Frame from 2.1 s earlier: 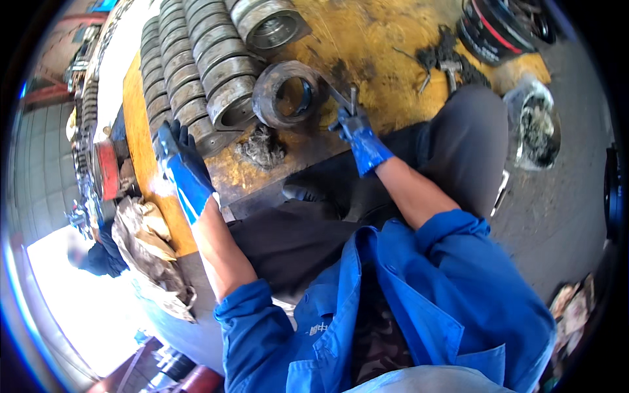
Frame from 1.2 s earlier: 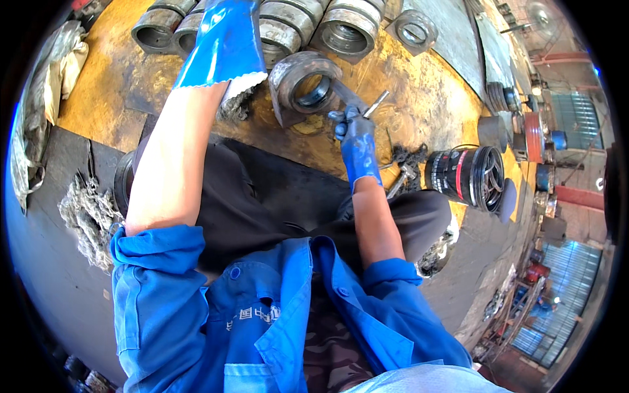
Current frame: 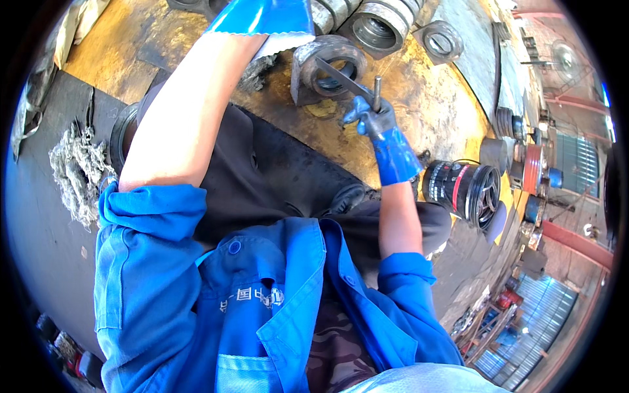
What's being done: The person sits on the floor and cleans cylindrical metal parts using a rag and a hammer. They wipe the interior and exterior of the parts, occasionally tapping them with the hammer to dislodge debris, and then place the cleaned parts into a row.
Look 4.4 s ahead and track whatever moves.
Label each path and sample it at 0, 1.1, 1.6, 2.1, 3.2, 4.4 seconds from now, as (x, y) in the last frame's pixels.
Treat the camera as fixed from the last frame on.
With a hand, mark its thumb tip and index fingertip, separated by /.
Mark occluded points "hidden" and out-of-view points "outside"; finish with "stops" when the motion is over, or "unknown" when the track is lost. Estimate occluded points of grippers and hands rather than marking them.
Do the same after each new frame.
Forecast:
flat metal scraper with T-handle: (352, 84) (318, 96) (330, 115) (312, 91) hidden (319, 115)
left hand: outside outside outside (319, 11)/(281, 5) (316, 92)/(321, 91) (319, 111)/(323, 117)
right hand: (357, 99)/(352, 94) (334, 86)/(332, 88) (335, 122)/(329, 119) (312, 103)/(313, 98) (327, 121)/(323, 129) (336, 123)/(330, 128)

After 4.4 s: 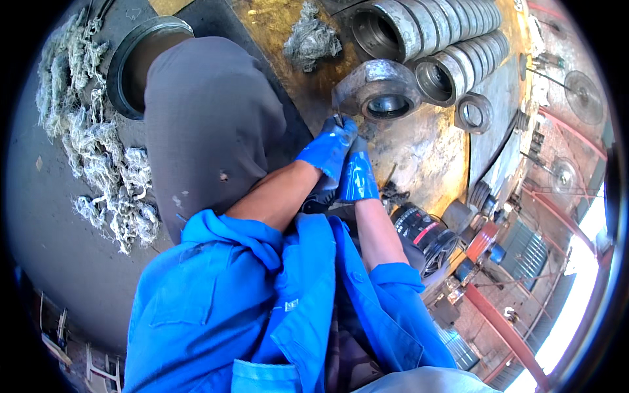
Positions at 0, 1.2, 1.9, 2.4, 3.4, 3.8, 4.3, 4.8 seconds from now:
flat metal scraper with T-handle: (339, 120) (318, 94) (336, 82) (333, 84) (322, 81) (317, 65) (339, 82) (322, 77)
left hand: (346, 121)/(347, 128) (316, 87)/(317, 93) (321, 59)/(324, 66) (321, 60)/(325, 65) (310, 60)/(314, 68) (308, 42)/(313, 50) (339, 64)/(332, 72) (319, 50)/(316, 57)
right hand: (347, 132)/(338, 133) (421, 167)/(427, 151) (435, 170)/(444, 154) (429, 167)/(435, 151) (443, 172)/(451, 159) (443, 166)/(451, 154) (458, 188)/(452, 183) (454, 185)/(452, 177)

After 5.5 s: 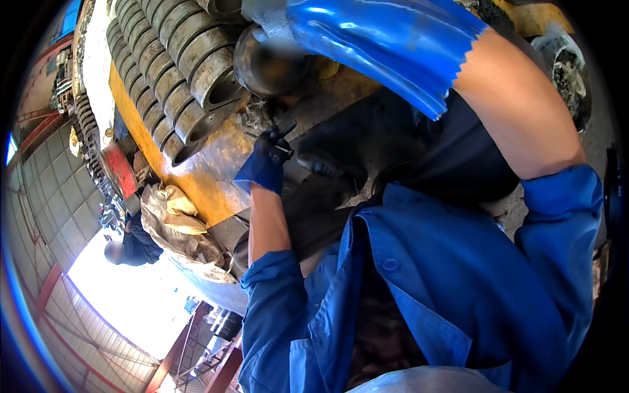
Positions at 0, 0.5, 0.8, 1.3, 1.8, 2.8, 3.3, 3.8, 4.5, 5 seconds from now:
flat metal scraper with T-handle: (283, 133) (255, 125) (277, 100) (293, 95) (269, 114) (271, 24) (279, 2) (294, 77) (302, 76) (305, 72)
left hand: (271, 131)/(274, 133) (271, 122)/(275, 126) (293, 105)/(291, 110) (306, 106)/(303, 116) (287, 92)/(284, 83) (298, 90)/(284, 60) (140, 151)/(147, 123) (140, 161)/(138, 136) (147, 154)/(150, 128) (229, 107)/(216, 94)
right hand: (268, 37)/(269, 15) (274, 42)/(274, 15) (291, 33)/(289, 4) (270, 31)/outside (310, 92)/(295, 61) (291, 59)/(277, 55) (324, 40)/outside (328, 88)/(317, 75) (329, 80)/(316, 73) (306, 82)/(305, 69)

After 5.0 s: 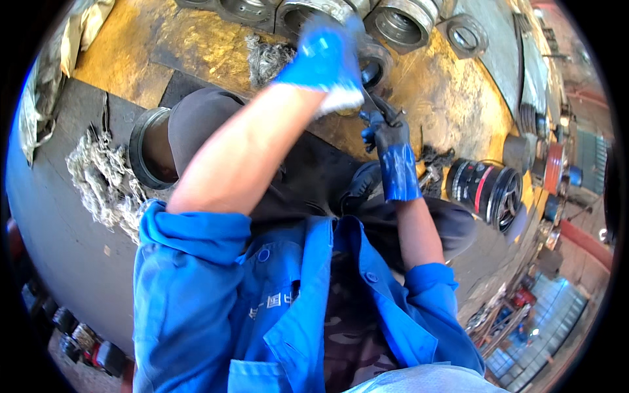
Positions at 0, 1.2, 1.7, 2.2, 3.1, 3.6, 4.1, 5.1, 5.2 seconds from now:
flat metal scraper with T-handle: (375, 103) (376, 122) (380, 120) (378, 113) (365, 130) (360, 130) (355, 132) (311, 107) (310, 106)
left hand: (369, 57)/(365, 35) (360, 118)/(348, 110) (364, 116)/(357, 107) (374, 110)/(364, 106) (360, 131)/(359, 124) (369, 121)/(372, 125) (364, 122)/(365, 125) (310, 120)/(308, 122) (309, 116)/(307, 120)
right hand: (372, 108)/(371, 100) (359, 119)/(359, 110) (368, 115)/(363, 105) (367, 115)/(361, 111) (364, 130)/(360, 120) (368, 133)/(364, 126) (369, 127)/(362, 120) (296, 107)/(287, 109) (298, 107)/(285, 108)

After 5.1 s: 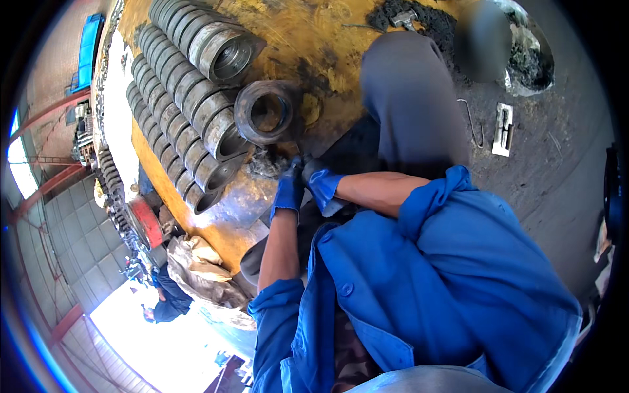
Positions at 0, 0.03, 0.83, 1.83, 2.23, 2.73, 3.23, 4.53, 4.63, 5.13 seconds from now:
flat metal scraper with T-handle: (299, 150) (298, 151) (292, 151) (328, 117) (308, 114) (319, 116) (291, 87) (302, 69) (275, 74) (302, 66)
left hand: (302, 162)/(307, 160) (299, 162)/(305, 160) (309, 151)/(308, 147) (338, 118)/(319, 107) (267, 117)/(240, 109) (263, 117)/(235, 106) (259, 116)/(234, 105) (264, 116)/(236, 104) stops
right hand: (297, 161)/(301, 163) (298, 159)/(300, 164) (301, 164)/(298, 168) (330, 138)/(325, 133) (309, 123)/(304, 114) (304, 123)/(306, 114) (296, 103)/(294, 91) (305, 78)/(312, 82) (291, 78)/(301, 82) (317, 82)/(324, 81)

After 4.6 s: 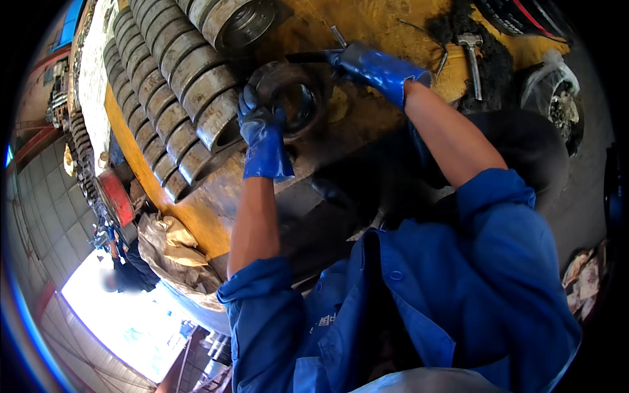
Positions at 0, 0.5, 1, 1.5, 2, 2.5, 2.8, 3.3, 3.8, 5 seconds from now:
flat metal scraper with T-handle: (317, 57) (346, 54) (366, 119) (349, 128) (383, 75) (250, 125) (211, 106) (196, 148) (197, 155) hidden
rectangular metal trowel: (523, 182) (523, 182) (523, 182) (523, 182) (523, 182) (523, 182) (523, 182) (518, 175) (512, 165) (318, 118)
left hand: (282, 105)/(248, 83) (287, 102)/(252, 80) (271, 110)/(228, 98) (205, 163)/(170, 162) (194, 154)/(154, 154) (182, 110)/(232, 88) (160, 129)/(193, 87) (171, 161)/(183, 135) (172, 169)/(188, 144) (158, 211)/(163, 197)
right hand: (339, 68)/(347, 76) (361, 79)/(368, 78) (377, 113)/(377, 124) (358, 122)/(359, 133) (389, 78)/(392, 83) (252, 138)/(216, 125) (522, 1)/outside (517, 184)/(524, 186) (509, 163)/(516, 155) (359, 99)/(354, 108)

